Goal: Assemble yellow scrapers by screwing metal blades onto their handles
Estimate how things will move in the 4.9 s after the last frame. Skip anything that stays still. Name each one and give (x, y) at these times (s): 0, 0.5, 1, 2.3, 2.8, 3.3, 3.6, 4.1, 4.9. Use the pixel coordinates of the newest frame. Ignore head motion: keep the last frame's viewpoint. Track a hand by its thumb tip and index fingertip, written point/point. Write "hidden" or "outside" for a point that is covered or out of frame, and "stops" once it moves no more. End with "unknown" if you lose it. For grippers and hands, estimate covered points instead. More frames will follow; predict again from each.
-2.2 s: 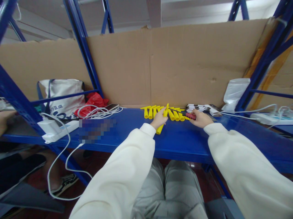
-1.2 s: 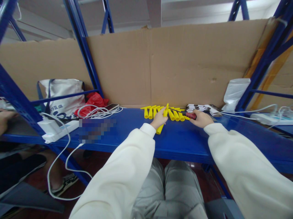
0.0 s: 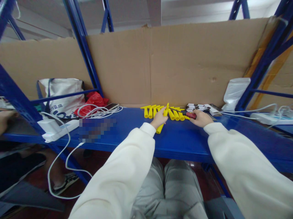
red and black screwdriver: (189, 114) (189, 114) (189, 114) (189, 115) (189, 115) (189, 115) (189, 115) (189, 116) (182, 123)
yellow scraper handle: (163, 119) (163, 119) (163, 119) (163, 119) (163, 119) (163, 119) (163, 119) (162, 119) (174, 118)
left hand: (166, 118)/(166, 107) (165, 117)/(166, 107) (166, 118)/(165, 107) (165, 117)/(165, 107) (166, 117)/(166, 107) (166, 117)/(166, 107) (166, 117)/(166, 107) (165, 117)/(165, 106) (173, 120)/(179, 109)
right hand: (190, 118)/(191, 117) (190, 118)/(191, 117) (190, 118)/(191, 117) (189, 118)/(191, 117) (189, 118)/(190, 116) (190, 119)/(190, 116) (190, 119)/(191, 117) (190, 119)/(192, 116) (180, 116)/(180, 114)

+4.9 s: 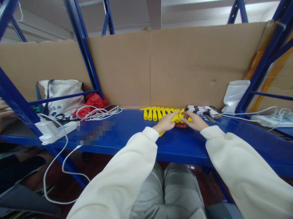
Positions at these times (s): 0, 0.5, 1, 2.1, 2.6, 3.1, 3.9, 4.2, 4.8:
yellow scraper handle: (174, 120) (175, 120) (168, 119) (189, 121) (191, 119) (193, 117) (164, 119) (165, 121) (166, 122)
left hand: (173, 122)/(179, 111) (174, 123)/(182, 112) (170, 119)/(173, 107) (195, 116)/(193, 108) unknown
right hand: (180, 119)/(180, 116) (183, 115)/(183, 118) (197, 114)/(195, 115) (211, 112)/(211, 113) (213, 112)/(212, 113) (206, 116)/(204, 117) (190, 117)/(186, 117) (191, 117)/(187, 118) (189, 117)/(188, 118)

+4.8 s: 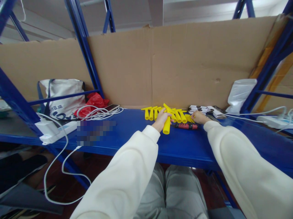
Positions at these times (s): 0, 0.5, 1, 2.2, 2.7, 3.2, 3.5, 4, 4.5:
yellow scraper handle: (168, 122) (167, 120) (171, 120) (172, 120) stops
yellow scraper clamp plate: hidden hidden hidden hidden hidden (185, 116) (186, 117) (186, 109) hidden
left hand: (171, 115)/(167, 107) (171, 116)/(171, 103) (171, 122)/(184, 118) (169, 123)/(181, 117) (170, 122)/(181, 117) (172, 122)/(183, 116) stops
right hand: (192, 117)/(190, 118) (204, 116)/(203, 115) (203, 116)/(202, 115) (211, 113)/(222, 117) (211, 113)/(213, 112) (185, 117)/(177, 112) (185, 117)/(178, 113) (191, 112)/(188, 112) unknown

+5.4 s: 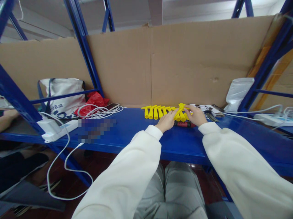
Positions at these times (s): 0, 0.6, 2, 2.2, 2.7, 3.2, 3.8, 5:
yellow scraper handle: (177, 113) (172, 107) (169, 114) (170, 113) (167, 110) (177, 109) (181, 111) (168, 113)
left hand: (171, 119)/(179, 108) (170, 114)/(174, 107) (169, 119)/(169, 114) (169, 118)/(169, 113) (163, 110)/(167, 107) (169, 109)/(173, 105) (171, 111)/(177, 108) (169, 114)/(167, 110)
right hand: (184, 109)/(182, 107) (188, 110)/(188, 102) (187, 117)/(183, 118) (187, 117)/(183, 118) (187, 117)/(183, 117) (187, 115)/(184, 106) (189, 114)/(190, 101) (178, 121)/(177, 123)

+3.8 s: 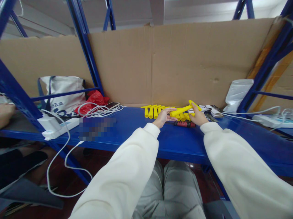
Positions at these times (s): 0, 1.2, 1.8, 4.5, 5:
yellow scraper handle: (181, 111) (168, 112) (169, 114) (170, 117) (170, 116)
left hand: (171, 111)/(177, 108) (168, 114)/(167, 110) (169, 116)/(169, 111) (171, 119)/(171, 115) (171, 119)/(172, 115)
right hand: (188, 114)/(190, 101) (177, 121)/(176, 123) (191, 114)/(188, 115) unknown

